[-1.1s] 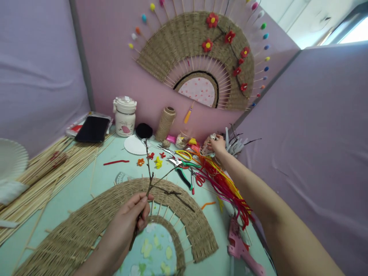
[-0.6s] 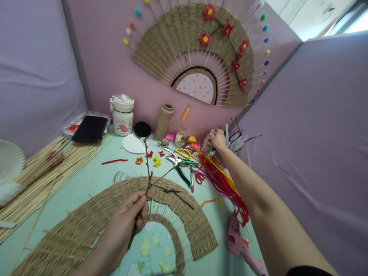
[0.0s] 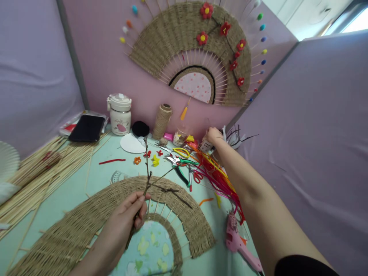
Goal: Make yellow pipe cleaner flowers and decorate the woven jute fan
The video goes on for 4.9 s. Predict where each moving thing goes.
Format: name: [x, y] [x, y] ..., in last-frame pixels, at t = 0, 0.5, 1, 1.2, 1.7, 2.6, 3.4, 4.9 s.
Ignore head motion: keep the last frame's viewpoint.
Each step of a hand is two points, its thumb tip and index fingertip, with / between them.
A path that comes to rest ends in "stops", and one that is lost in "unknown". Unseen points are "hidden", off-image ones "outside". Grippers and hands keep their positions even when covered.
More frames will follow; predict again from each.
forked brown twig: [147, 185] [147, 184] [147, 185] [148, 184] [136, 183] [116, 206] [91, 200] [98, 202]
thin dark budded twig: [240, 141] [243, 138] [245, 137] [247, 130] [231, 115] [150, 162] [127, 168] [124, 153]
green-handled cutting pliers: [179, 167] [179, 167] [179, 167] [179, 167] [179, 167] [179, 167] [181, 166] [157, 201]
left hand: [148, 194]/[148, 197] [148, 195]/[149, 197] [148, 196]/[147, 198] [148, 196]/[148, 197] [142, 194]/[142, 195] [151, 213]/[151, 206] [131, 197]/[130, 187] [129, 211]/[129, 194]
right hand: [207, 132]/[209, 134] [229, 133]/[227, 130] [244, 123]/[240, 121] [251, 115]/[245, 109] [242, 104]/[238, 97] [197, 191]/[199, 175] [182, 171]/[181, 169] [147, 246]/[146, 226]

